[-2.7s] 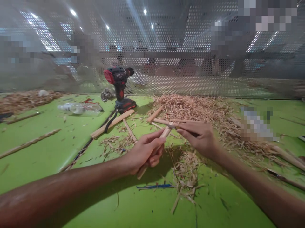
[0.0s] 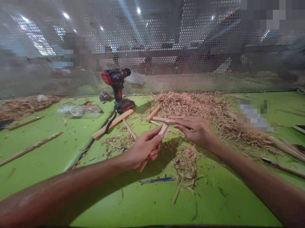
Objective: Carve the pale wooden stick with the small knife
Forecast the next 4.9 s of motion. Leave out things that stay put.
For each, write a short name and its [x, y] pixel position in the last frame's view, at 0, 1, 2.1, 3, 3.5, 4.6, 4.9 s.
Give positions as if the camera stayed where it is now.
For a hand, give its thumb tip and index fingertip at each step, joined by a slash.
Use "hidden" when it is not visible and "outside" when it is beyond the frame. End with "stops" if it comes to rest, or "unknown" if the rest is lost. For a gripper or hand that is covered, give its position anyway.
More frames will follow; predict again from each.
pale flat wooden stick: [154, 146] [164, 152] [155, 142] stops
small carving knife: [175, 124] [203, 109] [171, 122] [174, 120] [173, 125] stops
left hand: [166, 135]/[168, 127] [169, 146]/[172, 135] [164, 132]/[164, 134] [165, 134]/[170, 132] [165, 133]/[164, 138] [166, 135]/[169, 132] [166, 134]/[166, 135]
right hand: [175, 127]/[171, 125] [196, 111]/[193, 110] [173, 125]/[167, 123] [176, 124]/[171, 120] [173, 128]/[170, 124] [175, 127]/[171, 123] [176, 127]/[171, 123]

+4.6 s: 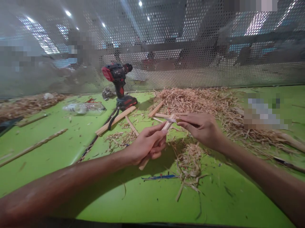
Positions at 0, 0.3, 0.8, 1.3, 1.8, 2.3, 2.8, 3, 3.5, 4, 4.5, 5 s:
small carving knife: [177, 121] [177, 120] [178, 121] [196, 103] [175, 120] [175, 119] [202, 103] [186, 113] [176, 122] [178, 120] [184, 114] [175, 122]
left hand: [169, 132]/[173, 129] [169, 131]/[170, 132] [168, 131]/[170, 132] [169, 137]/[175, 127] [167, 131]/[173, 124] [168, 132]/[172, 122] [172, 140]/[175, 126] [169, 134]/[175, 125] [169, 132]/[173, 129] [169, 135]/[174, 126] [169, 132]/[173, 123] [169, 132]/[173, 126]
right hand: [179, 124]/[174, 120] [180, 124]/[175, 120] [179, 123]/[175, 119] [196, 107]/[193, 104] [176, 123]/[171, 119] [177, 123]/[173, 119] [197, 106]/[195, 105] [186, 114]/[182, 111] [178, 125]/[172, 121] [180, 122]/[175, 120] [183, 118]/[177, 115] [177, 125]/[172, 119]

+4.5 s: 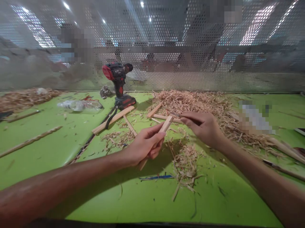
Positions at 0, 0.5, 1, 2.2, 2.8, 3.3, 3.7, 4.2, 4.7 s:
small carving knife: [182, 117] [173, 124] [174, 123] [175, 123] [175, 122] [176, 122] [182, 119] [178, 122] [177, 121]
right hand: [181, 120]/[175, 117] [175, 127]/[170, 120] [175, 125]/[170, 122] [177, 126]/[172, 122] [177, 125]/[173, 121] [178, 125]/[173, 122] [186, 121]/[181, 119] [180, 125]/[174, 121] [179, 124]/[174, 121]

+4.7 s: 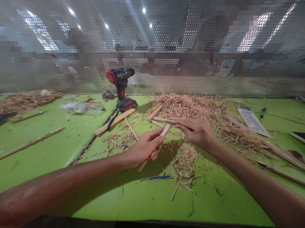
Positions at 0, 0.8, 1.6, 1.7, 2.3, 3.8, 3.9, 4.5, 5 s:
pale flat wooden stick: [156, 146] [157, 147] [154, 123] [153, 124] [171, 122] [185, 124] stops
small carving knife: [176, 124] [182, 121] [182, 126] [181, 126] [201, 111] [191, 115] [191, 115] stops
left hand: [167, 138]/[171, 129] [166, 134]/[167, 134] [156, 116]/[152, 110] [155, 113]/[151, 108] [159, 123]/[163, 117] [162, 142]/[155, 150] [165, 145]/[155, 152] [167, 151]/[154, 155] [166, 152]/[154, 156]
right hand: [177, 126]/[174, 124] [180, 121]/[175, 124] [174, 133]/[162, 132] [174, 133]/[161, 130] [188, 113]/[178, 110] [183, 117]/[179, 119] [183, 117]/[179, 119] [181, 119]/[178, 121] [181, 119]/[179, 122]

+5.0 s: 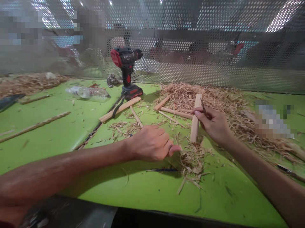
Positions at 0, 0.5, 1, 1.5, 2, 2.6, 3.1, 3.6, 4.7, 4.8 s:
left hand: [177, 146]/[162, 148] [183, 156]/[162, 149] [182, 152]/[162, 153] [180, 153]/[160, 155] [176, 152]/[158, 155] [180, 151]/[160, 153] [201, 179]/[159, 163] [198, 183]/[158, 168] [181, 139]/[158, 149] [180, 137]/[167, 146]

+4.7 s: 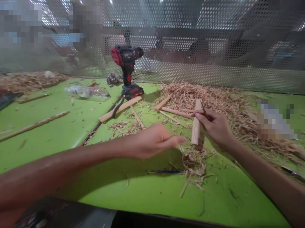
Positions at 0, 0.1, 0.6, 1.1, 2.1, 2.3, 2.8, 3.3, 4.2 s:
pale flat wooden stick: [197, 122] [196, 122] [192, 122] [180, 110] [178, 102] [180, 100] [180, 101] [178, 105] [183, 103]
small carving knife: [205, 113] [204, 113] [203, 113] [196, 116] [184, 122] [185, 122] [184, 120] [185, 119] [220, 97]
left hand: [185, 140]/[160, 151] [183, 138]/[169, 148] [191, 143]/[190, 148] [177, 127]/[179, 118] [178, 123]/[181, 124] [178, 124]/[181, 125] [178, 124]/[181, 124] [174, 123]/[180, 123] [179, 130]/[184, 132]
right hand: [194, 114]/[190, 117] [194, 114]/[190, 118] [192, 113]/[184, 112] [192, 118]/[184, 114] [189, 125]/[178, 121] [190, 124]/[180, 119] [190, 122]/[181, 118] [189, 121]/[182, 116] [219, 101]/[213, 99]

